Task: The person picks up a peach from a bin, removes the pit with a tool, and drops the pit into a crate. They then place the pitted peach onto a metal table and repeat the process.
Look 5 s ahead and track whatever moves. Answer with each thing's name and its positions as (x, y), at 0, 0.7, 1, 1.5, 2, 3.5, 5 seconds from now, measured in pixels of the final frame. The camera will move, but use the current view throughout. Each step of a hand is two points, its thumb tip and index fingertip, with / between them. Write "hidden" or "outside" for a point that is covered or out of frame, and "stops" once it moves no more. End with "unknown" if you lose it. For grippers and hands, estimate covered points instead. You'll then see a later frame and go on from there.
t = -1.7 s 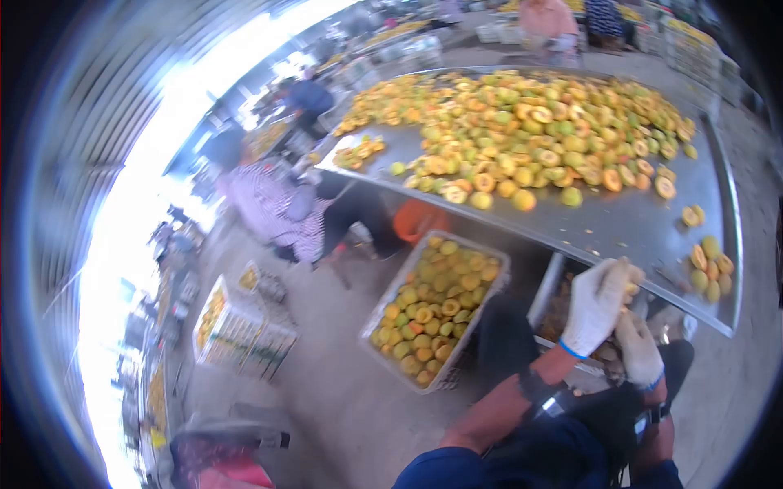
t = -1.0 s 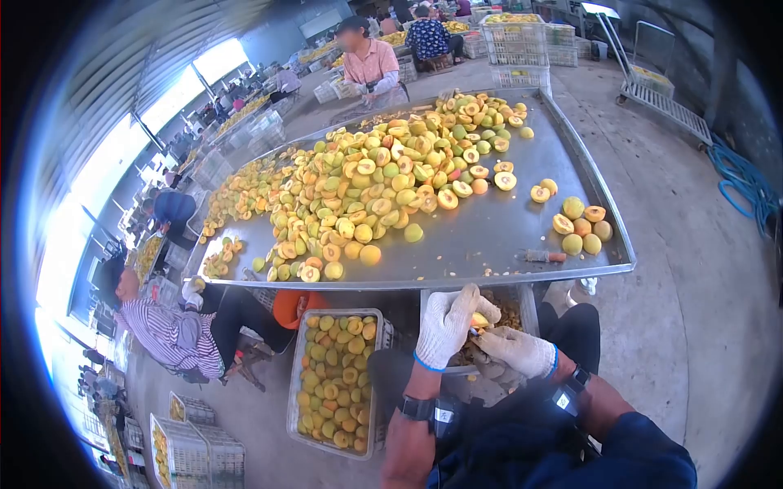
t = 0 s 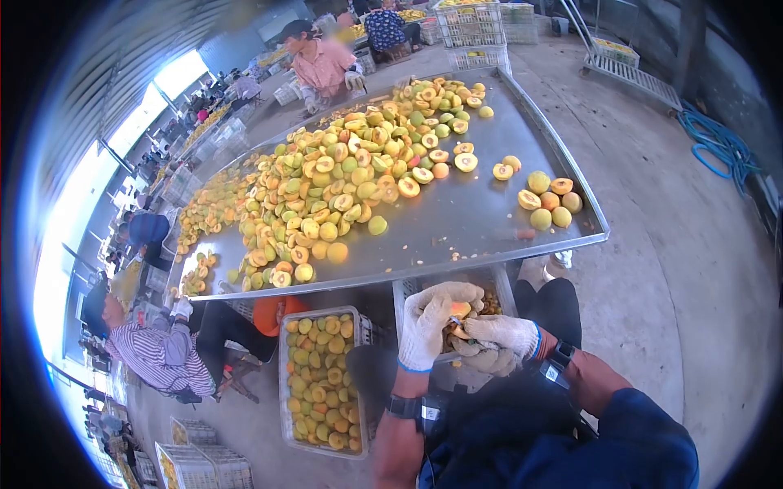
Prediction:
metal pitting tool: (458, 326) (451, 323) (453, 316) (468, 311) (465, 291) (450, 315) (432, 312)
yellow peach half: (459, 311) (450, 308) (448, 304) (457, 303) (358, 311) (304, 438) hidden
left hand: (447, 289)/(471, 300) (438, 286)/(466, 302) (423, 280)/(450, 286) (436, 281)/(458, 290) (338, 304)/(340, 300) (310, 434)/(303, 435) (316, 428)/(310, 426)
right hand: (462, 320)/(465, 343) (457, 326)/(460, 353) (453, 324)/(452, 336) (460, 323)/(466, 317) (463, 299)/(467, 315) (452, 327)/(461, 327) (433, 318)/(442, 329)

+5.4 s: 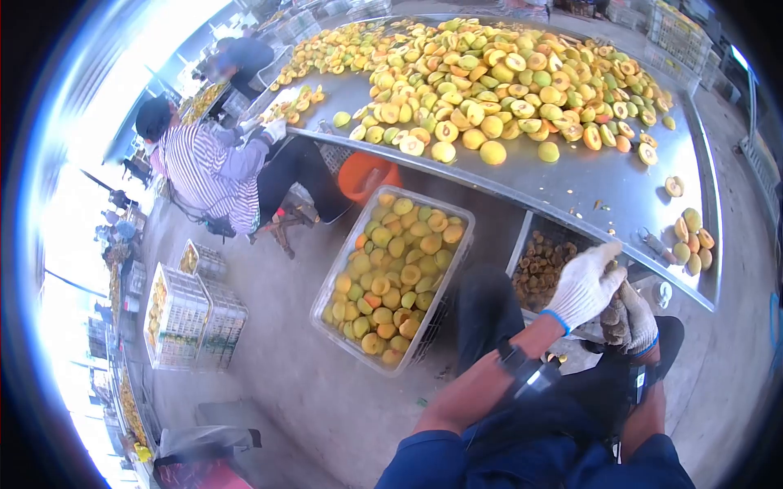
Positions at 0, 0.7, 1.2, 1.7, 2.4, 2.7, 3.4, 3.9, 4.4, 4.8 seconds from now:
metal pitting tool: (613, 271) (633, 276) (627, 285) (623, 292) (626, 270) (625, 270) (625, 283) (625, 290) stops
yellow peach half: (681, 230) (681, 230) (683, 231) (677, 212) (620, 257) (620, 259) (631, 265) (635, 275) (636, 285) (635, 283)
left hand: (614, 267)/(610, 246) (632, 256)/(622, 242) (687, 221)/(671, 216) (682, 217)/(677, 200) (610, 227)/(619, 229) (609, 226)/(618, 235) (623, 231)/(632, 250) (632, 239)/(637, 263) (637, 249)/(639, 276) (629, 248)/(637, 270)
right hand: (625, 278)/(611, 296) (639, 282)/(626, 298) (605, 289)/(594, 306) (622, 289)/(611, 305) (627, 284)/(626, 284) (625, 282)/(627, 285) (626, 292)/(618, 289) (624, 296)/(608, 307) (627, 301)/(619, 326) (630, 301)/(621, 327)

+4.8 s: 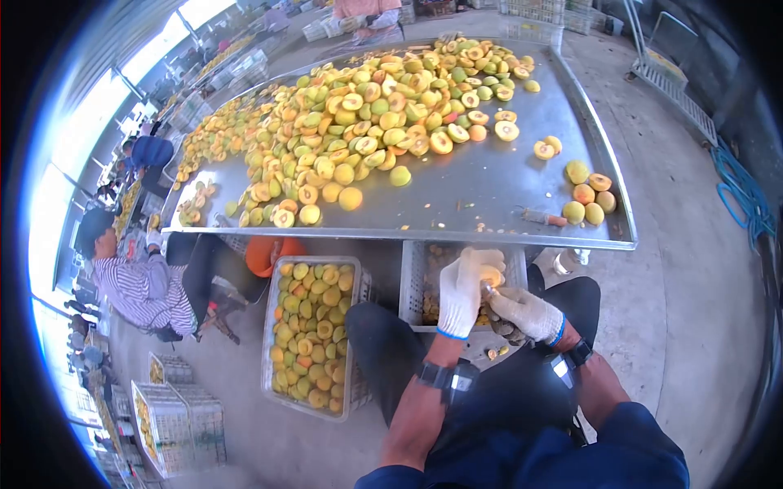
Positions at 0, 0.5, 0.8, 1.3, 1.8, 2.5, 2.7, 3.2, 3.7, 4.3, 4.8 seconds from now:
metal pitting tool: (488, 291) (487, 293) (490, 297) (501, 282) (506, 276) (495, 284) (494, 284) (495, 288) (497, 294) (479, 289) (499, 284)
yellow peach half: (489, 276) (486, 280) (495, 284) (470, 276) (432, 267) (310, 380) (304, 368) (307, 362) hidden hidden hidden
left hand: (466, 249)/(495, 261) (449, 250)/(486, 263) (457, 252)/(494, 268) (434, 255)/(469, 254) (430, 266)/(422, 251) (311, 378)/(309, 375) (305, 368)/(301, 366) (269, 354)/(254, 355) (319, 336)/(298, 331) (291, 289)/(290, 282) (583, 207)/(579, 198)
right hand: (492, 295)/(496, 321) (488, 299)/(490, 326) (490, 304)/(496, 327) (514, 281)/(506, 303) (501, 274)/(499, 291) (490, 281)/(492, 297) (489, 283)/(491, 299) (490, 288)/(493, 300) (492, 292)/(494, 306) (470, 302)/(477, 313) (480, 306)/(475, 305)

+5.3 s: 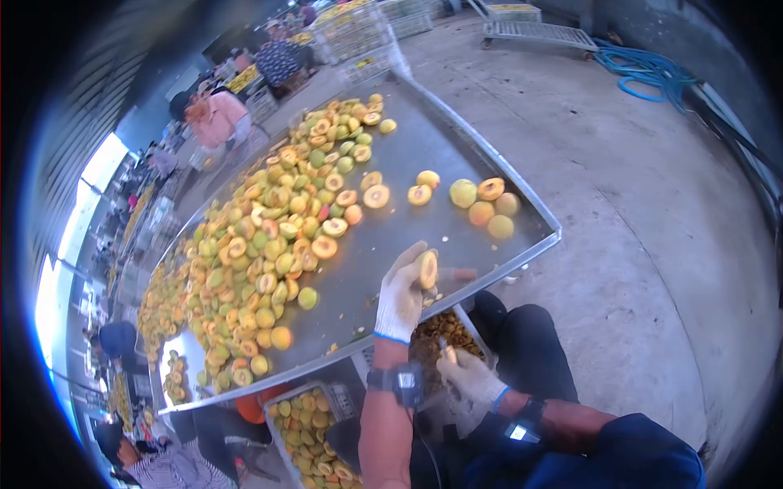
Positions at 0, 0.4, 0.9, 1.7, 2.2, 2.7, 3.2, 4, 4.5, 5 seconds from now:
metal pitting tool: (447, 351) (401, 370) (395, 376) (411, 393) (418, 394) (402, 406) (421, 357) (423, 360) stops
yellow-green peach half: (426, 269) (389, 357) (387, 367) (402, 377) (415, 369) (405, 386) (375, 361) (338, 472) (337, 474) hidden
left hand: (420, 267)/(428, 249) (352, 356)/(376, 339) (349, 367)/(374, 356) (357, 366)/(400, 371) (369, 361)/(409, 367) (360, 376)/(401, 385) (377, 365)/(363, 359) (350, 472)/(347, 469) (342, 478)/(337, 477) (346, 463)/(340, 459)
right hand: (438, 364)/(440, 370) (401, 385)/(408, 371) (394, 393)/(406, 373) (405, 408)/(415, 402) (409, 404)/(421, 416) (403, 412)/(426, 423) (425, 359)/(434, 380) (423, 365)/(434, 378) stops

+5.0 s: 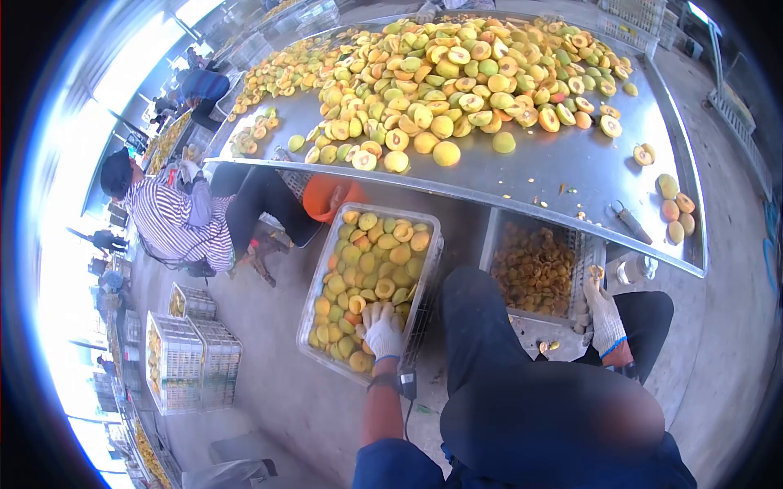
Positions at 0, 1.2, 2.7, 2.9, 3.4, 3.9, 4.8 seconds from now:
metal pitting tool: (596, 275) hidden (587, 277) (584, 283) (580, 288) (582, 292) (588, 276)
yellow peach half: (675, 232) (677, 228) (581, 260) (582, 266) (585, 277) (567, 277) (359, 284)
left hand: (393, 315)/(389, 307) (677, 240)/(680, 229) (558, 229)/(582, 243) (565, 227)/(584, 250) (581, 234)/(594, 272) (540, 235)/(570, 263) (361, 283)/(354, 271)
right hand: (591, 280)/(585, 299) (548, 316)/(545, 302) (584, 287)/(583, 280) (581, 291)/(579, 289) (578, 295)/(570, 320) (588, 296)/(576, 317) (592, 276)/(582, 293)

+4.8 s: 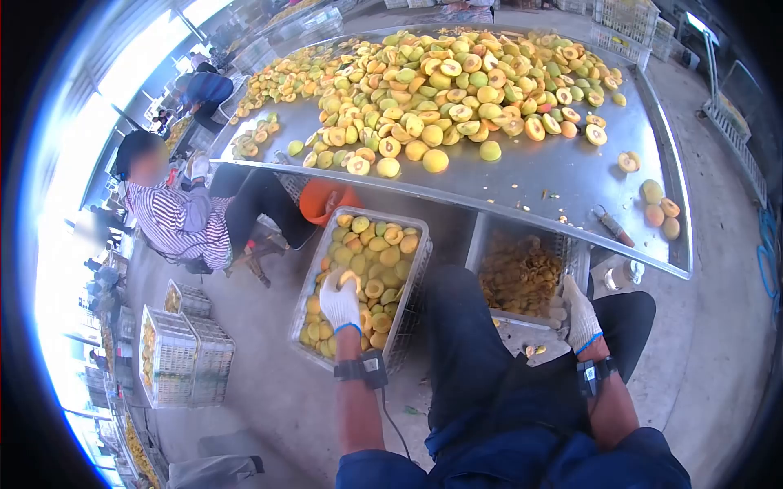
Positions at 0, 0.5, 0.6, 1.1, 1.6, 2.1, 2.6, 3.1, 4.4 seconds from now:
metal pitting tool: (568, 276) (562, 280) (561, 279) (567, 275) (572, 280) (577, 284) (629, 261) (596, 255) (559, 274)
yellow peach half: (349, 281) (371, 303) hidden hidden hidden hidden hidden hidden hidden
yellow peach half: (626, 161) (626, 161) (626, 161) (626, 161) (626, 161) (629, 162) (595, 218) (566, 258) (510, 254)
left hand: (350, 280)/(345, 268) (385, 308)/(381, 309) (378, 306)/(375, 309) (407, 220)/(404, 217) (642, 196)/(639, 190) (632, 165)/(621, 152) (603, 225)/(598, 209) (563, 270)/(560, 249) (483, 237)/(506, 231)
right hand: (572, 276)/(562, 293) (565, 276)/(558, 293) (566, 275)/(559, 292) (564, 278)/(557, 295) (555, 287)/(549, 300) (568, 285)/(565, 295) (619, 263)/(609, 263) (578, 260)/(578, 252) (553, 286)/(550, 277)

